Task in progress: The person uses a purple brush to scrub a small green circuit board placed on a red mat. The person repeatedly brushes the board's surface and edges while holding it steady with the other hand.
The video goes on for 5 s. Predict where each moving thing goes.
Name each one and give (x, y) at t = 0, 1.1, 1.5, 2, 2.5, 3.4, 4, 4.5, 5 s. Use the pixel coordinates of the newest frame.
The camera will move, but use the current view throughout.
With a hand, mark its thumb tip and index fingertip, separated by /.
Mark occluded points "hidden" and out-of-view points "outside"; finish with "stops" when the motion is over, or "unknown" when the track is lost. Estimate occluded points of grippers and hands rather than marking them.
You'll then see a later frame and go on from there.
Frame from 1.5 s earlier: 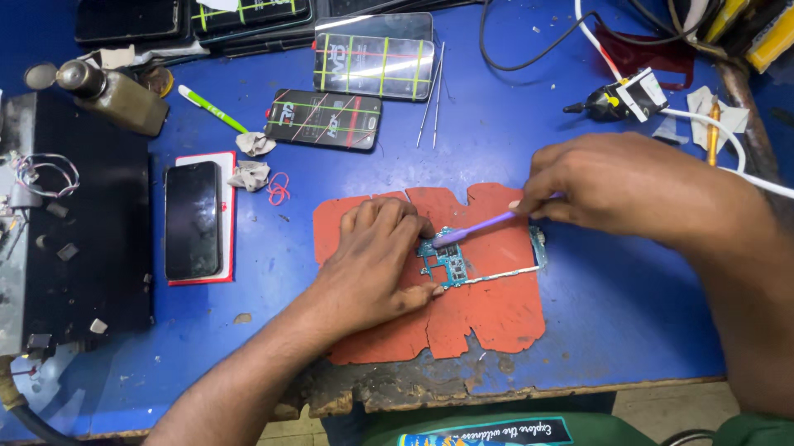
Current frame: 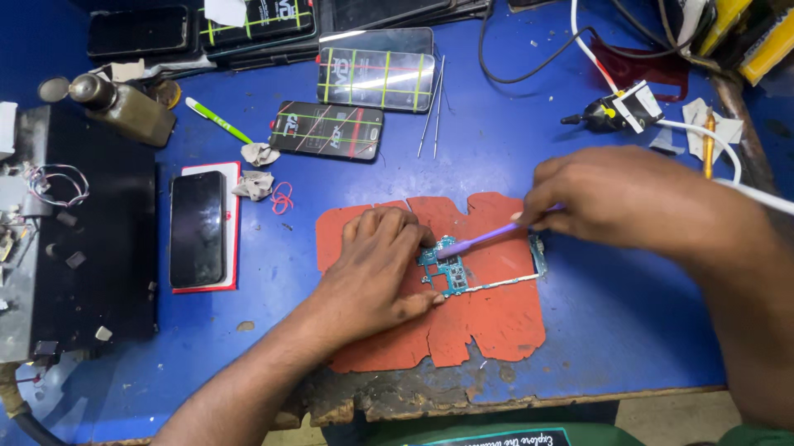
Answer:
purple toothbrush: (493, 234) (481, 243) (471, 248) (479, 243) (485, 233) (476, 245) (463, 257) (487, 249) (477, 243)
right hand: (538, 237)/(518, 226) (526, 245)/(504, 233) (528, 248)/(506, 236) (524, 247)/(497, 237) (527, 238)/(508, 224) (526, 246)/(496, 238) (519, 252)/(496, 244) (529, 250)/(505, 238) (530, 244)/(507, 233)

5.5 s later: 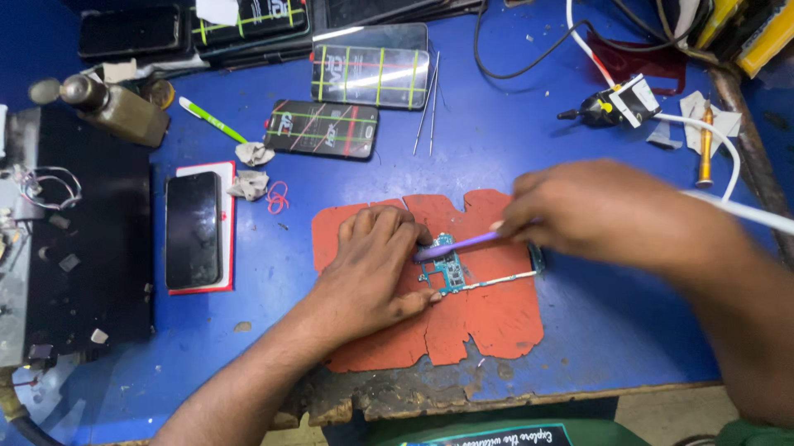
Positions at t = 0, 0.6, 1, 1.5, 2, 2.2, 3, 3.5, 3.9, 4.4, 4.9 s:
purple toothbrush: (474, 242) (470, 243) (471, 242) (493, 235) (486, 234) (487, 234) (482, 235) (466, 247) (467, 245) (493, 237) (478, 239)
right hand: (523, 244)/(497, 232) (523, 243)/(502, 228) (534, 240)/(513, 227) (540, 244)/(514, 233) (539, 233)/(516, 222) (531, 241)/(508, 230) (521, 244)/(499, 230) (524, 245)/(503, 233) (519, 246)/(498, 232) (535, 244)/(516, 230) (524, 241)/(504, 229)

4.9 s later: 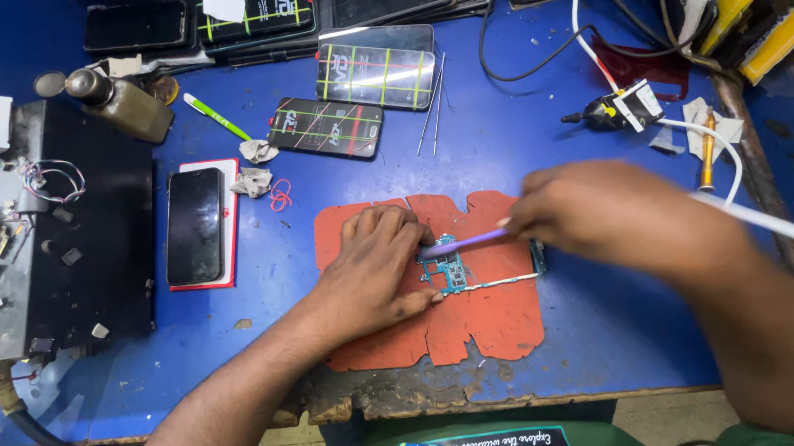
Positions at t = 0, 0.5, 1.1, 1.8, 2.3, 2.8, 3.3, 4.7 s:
purple toothbrush: (480, 238) (476, 240) (473, 244) (478, 255) (486, 260) (482, 261) (484, 256) (473, 236)
right hand: (525, 240)/(506, 229) (531, 244)/(505, 234) (525, 247)/(500, 237) (526, 254)/(505, 241) (537, 262)/(513, 255) (531, 257)/(509, 248) (542, 252)/(524, 240) (509, 247)/(488, 234)

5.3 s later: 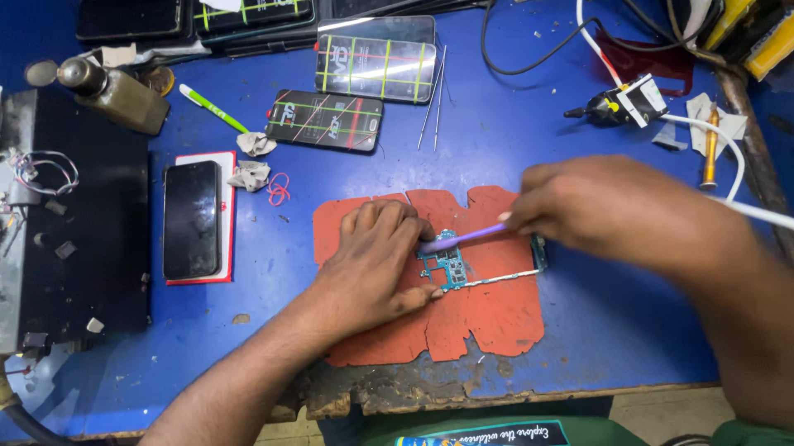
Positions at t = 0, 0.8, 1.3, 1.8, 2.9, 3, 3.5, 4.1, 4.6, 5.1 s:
right hand: (519, 243)/(498, 228) (525, 238)/(508, 226) (515, 244)/(489, 231) (519, 243)/(499, 228) (524, 242)/(503, 227) (523, 239)/(505, 225) (521, 240)/(497, 228) (534, 235)/(517, 224) (511, 244)/(488, 228) (528, 242)/(508, 225)

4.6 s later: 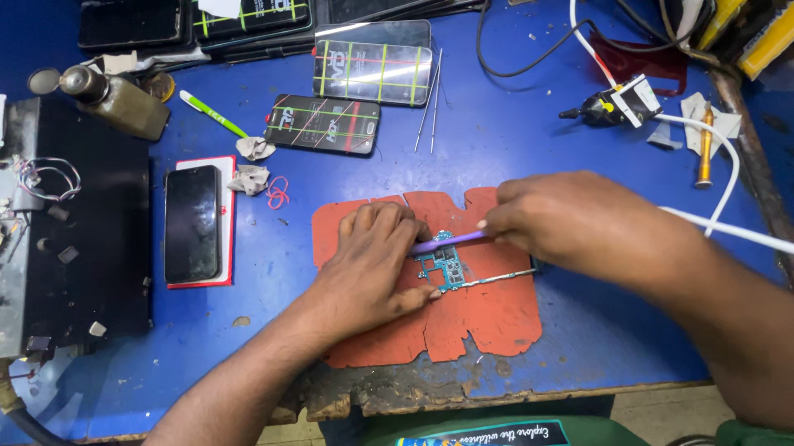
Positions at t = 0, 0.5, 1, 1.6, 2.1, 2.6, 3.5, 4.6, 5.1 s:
purple toothbrush: (466, 238) (483, 234) (483, 231) (486, 227) (467, 234) (466, 239) (476, 247) (469, 248) (466, 239)
right hand: (507, 245)/(483, 229) (523, 243)/(504, 226) (520, 238)/(503, 222) (521, 236)/(502, 223) (511, 237)/(490, 227) (514, 250)/(491, 239) (517, 250)/(499, 240) (515, 248)/(487, 239) (504, 243)/(483, 230)

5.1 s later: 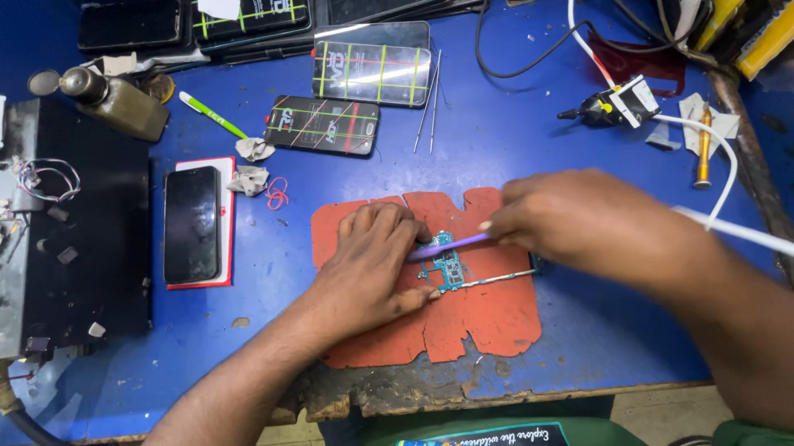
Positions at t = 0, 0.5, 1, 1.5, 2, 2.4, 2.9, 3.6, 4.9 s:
right hand: (503, 245)/(482, 232) (512, 242)/(495, 229) (510, 234)/(496, 224) (516, 239)/(491, 231) (512, 245)/(491, 232) (515, 246)/(493, 235) (511, 261)/(493, 248) (513, 252)/(494, 243) (516, 249)/(498, 239)

